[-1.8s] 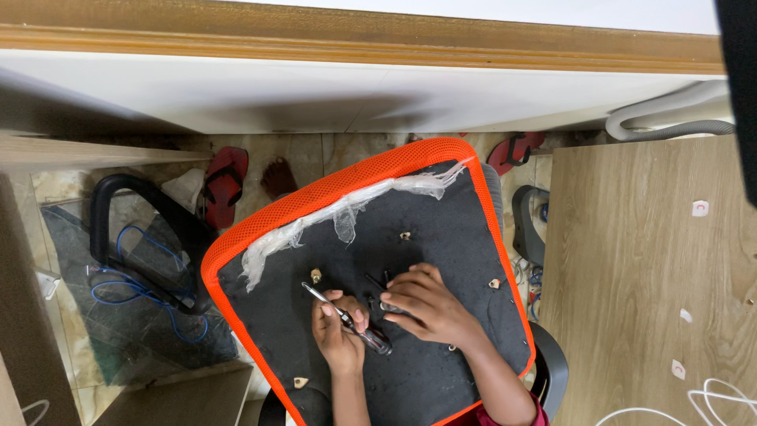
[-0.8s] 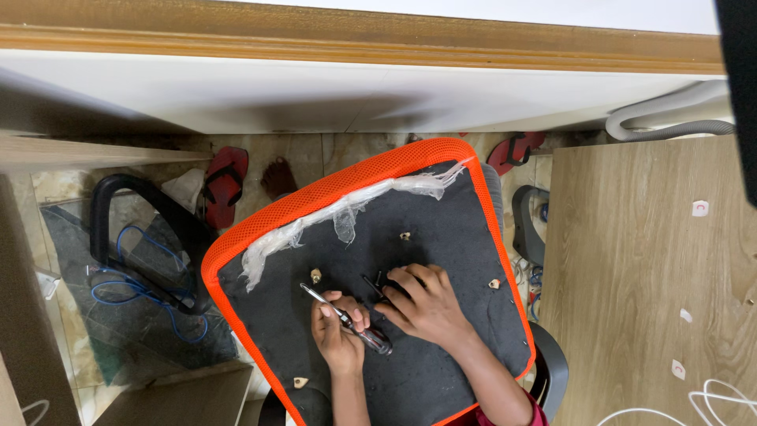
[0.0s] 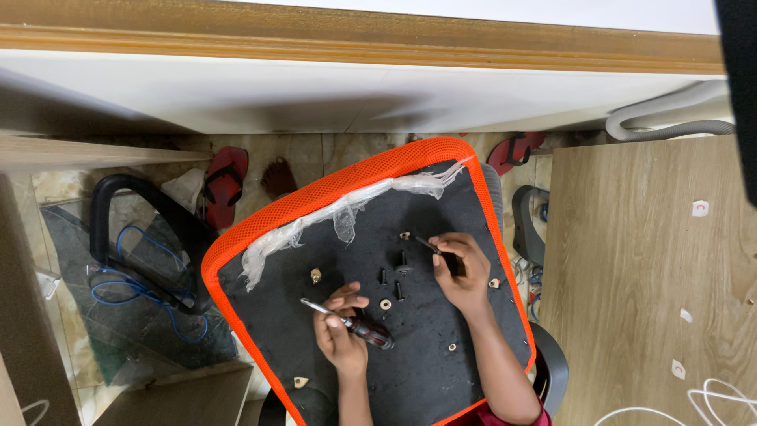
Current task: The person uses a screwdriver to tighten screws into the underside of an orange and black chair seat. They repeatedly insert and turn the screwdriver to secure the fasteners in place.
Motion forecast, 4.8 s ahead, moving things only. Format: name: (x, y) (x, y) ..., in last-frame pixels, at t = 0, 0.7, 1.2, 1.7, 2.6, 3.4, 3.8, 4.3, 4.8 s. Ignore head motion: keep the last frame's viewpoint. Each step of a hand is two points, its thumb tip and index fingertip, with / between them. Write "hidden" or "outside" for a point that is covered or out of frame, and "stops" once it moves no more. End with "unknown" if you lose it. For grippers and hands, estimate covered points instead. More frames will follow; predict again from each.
black screw: (426, 244) (408, 236) stops
left hand: (331, 317)/(342, 298) (352, 306)/(356, 286) stops
right hand: (435, 253)/(440, 247) (415, 237)/(418, 230) (408, 245)/(408, 238) (407, 252)/(404, 242) (395, 251)/(409, 234) (392, 248)/(407, 233) (393, 249)/(405, 232) (397, 252)/(404, 232) (399, 246)/(405, 232)

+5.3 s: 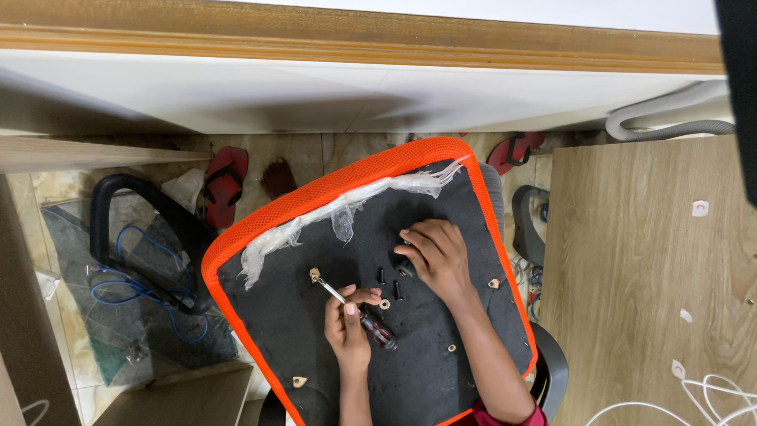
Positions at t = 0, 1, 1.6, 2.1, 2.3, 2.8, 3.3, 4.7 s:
black and red screwdriver: (361, 316) (361, 316) (361, 316) (361, 316) (361, 316) (354, 303) (381, 300) (506, 253)
left hand: (350, 304)/(355, 286) (349, 302)/(354, 286) (352, 302)/(356, 285) (352, 302)/(355, 285) (351, 303)/(357, 287) (321, 289)/(340, 277) (337, 282)/(360, 261) (412, 264)/(410, 249)
right hand: (398, 249)/(403, 232) (397, 249)/(403, 235) (395, 248)/(408, 231) (397, 247)/(403, 233) (399, 252)/(413, 227) (401, 369)/(400, 330) (412, 327)/(425, 312) (554, 290)/(570, 264)

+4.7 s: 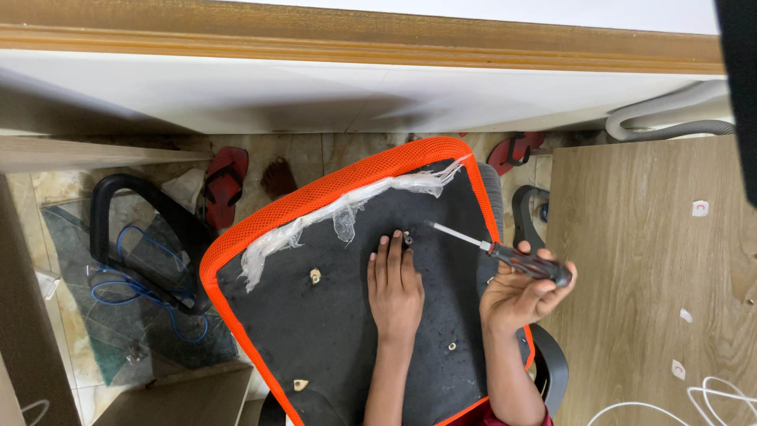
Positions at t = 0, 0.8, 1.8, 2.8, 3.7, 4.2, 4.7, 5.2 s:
black and red screwdriver: (503, 253) (477, 299) (469, 291) (462, 276) (455, 216) (461, 234) (458, 227) (453, 225)
orange and black chair seat: (370, 293) (370, 293) (369, 292) (376, 294) (357, 250) (355, 261) (352, 253) (351, 250)
black screw: (408, 240) (410, 241) (404, 236) (415, 236) (396, 182) (391, 193) (388, 185) (388, 182)
left hand: (409, 264)/(407, 249) (406, 264)/(402, 231) (407, 262)/(399, 236) (417, 272)/(415, 246) (404, 220)/(402, 197) (401, 236)/(400, 213) (402, 232)/(400, 212) (402, 228)/(400, 212)
right hand: (550, 291)/(566, 265) (503, 342)/(542, 333) (477, 307)/(540, 338) (451, 282)/(516, 302) (450, 231)/(505, 240) (454, 249)/(522, 271) (455, 241)/(517, 264) (456, 246)/(520, 262)

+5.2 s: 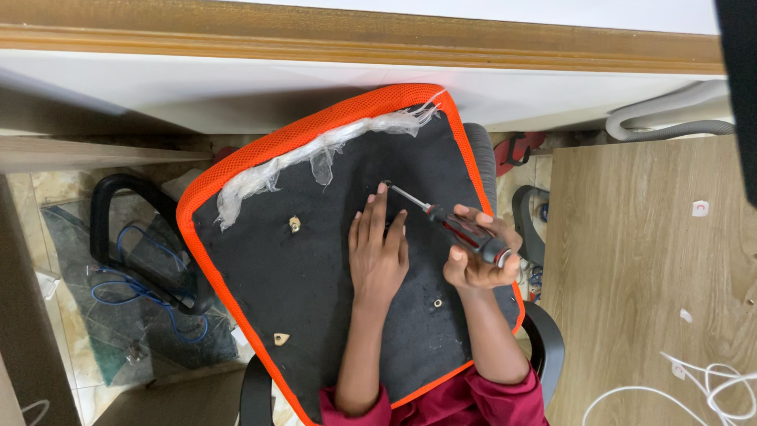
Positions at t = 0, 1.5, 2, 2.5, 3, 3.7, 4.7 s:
black and red screwdriver: (452, 225) (480, 257) (474, 245) (474, 254) (462, 247) (458, 237) (441, 215)
orange and black chair seat: (352, 251) (358, 270) stops
black screw: (388, 183) (397, 210) (399, 202) (405, 211) (398, 207) (394, 207) (392, 209)
left hand: (402, 229)/(401, 213) (410, 228)/(392, 205) (403, 208)/(401, 195) (404, 214)/(402, 197) (398, 212)/(393, 193) (400, 233)/(394, 213) (404, 239)/(403, 225)
right hand: (456, 245)/(517, 260) (484, 277)/(553, 294) (479, 261)/(544, 280) (478, 270)/(544, 290) (457, 260)/(511, 272) (438, 240)/(511, 260) (416, 226)/(440, 189)

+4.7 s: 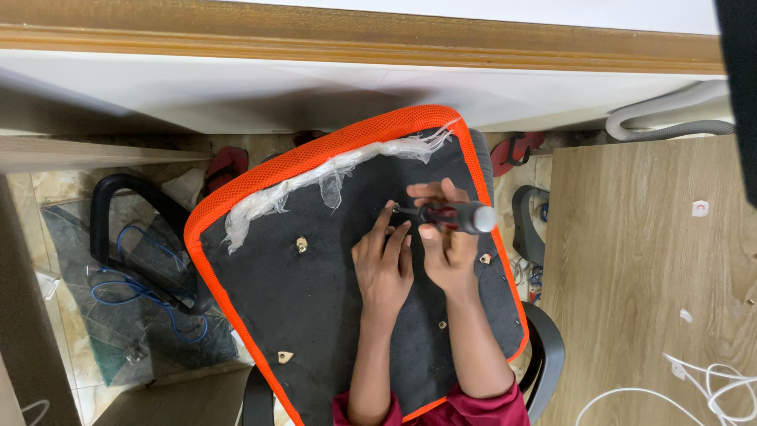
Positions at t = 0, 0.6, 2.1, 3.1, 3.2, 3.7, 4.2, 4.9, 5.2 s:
black and red screwdriver: (445, 215) (449, 220) (455, 221) (455, 221) (456, 227) (455, 221) (452, 226) (455, 237) (457, 237)
right hand: (419, 226)/(444, 189) (419, 219)/(501, 226) (454, 233)/(512, 224) (455, 233)/(514, 221) (449, 235)/(511, 236) (450, 237)/(513, 223) (443, 235)/(508, 234) (441, 246)/(509, 254) (447, 247)/(513, 255)

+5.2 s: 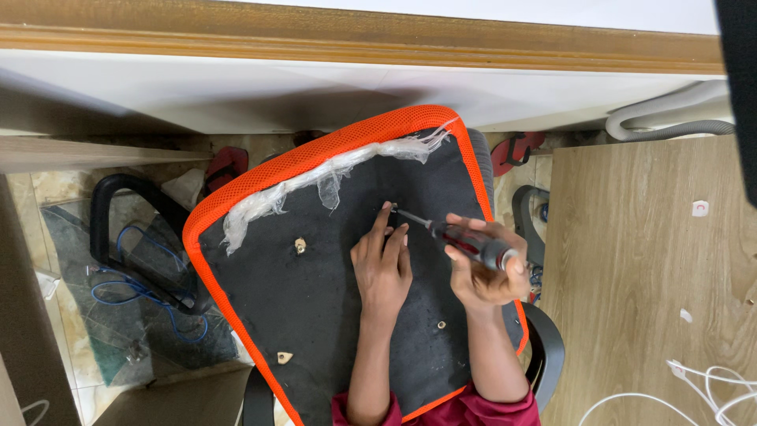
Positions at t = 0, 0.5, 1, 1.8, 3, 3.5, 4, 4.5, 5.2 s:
black and red screwdriver: (457, 237) (459, 242) (458, 241) (453, 249) stops
right hand: (446, 246)/(513, 255) (452, 258)/(521, 269) (456, 252)/(518, 266) (443, 264)/(505, 281) (453, 263)/(506, 283) (447, 264)/(507, 282) (455, 264)/(474, 236) (452, 265)/(509, 283) (452, 269)/(507, 284)

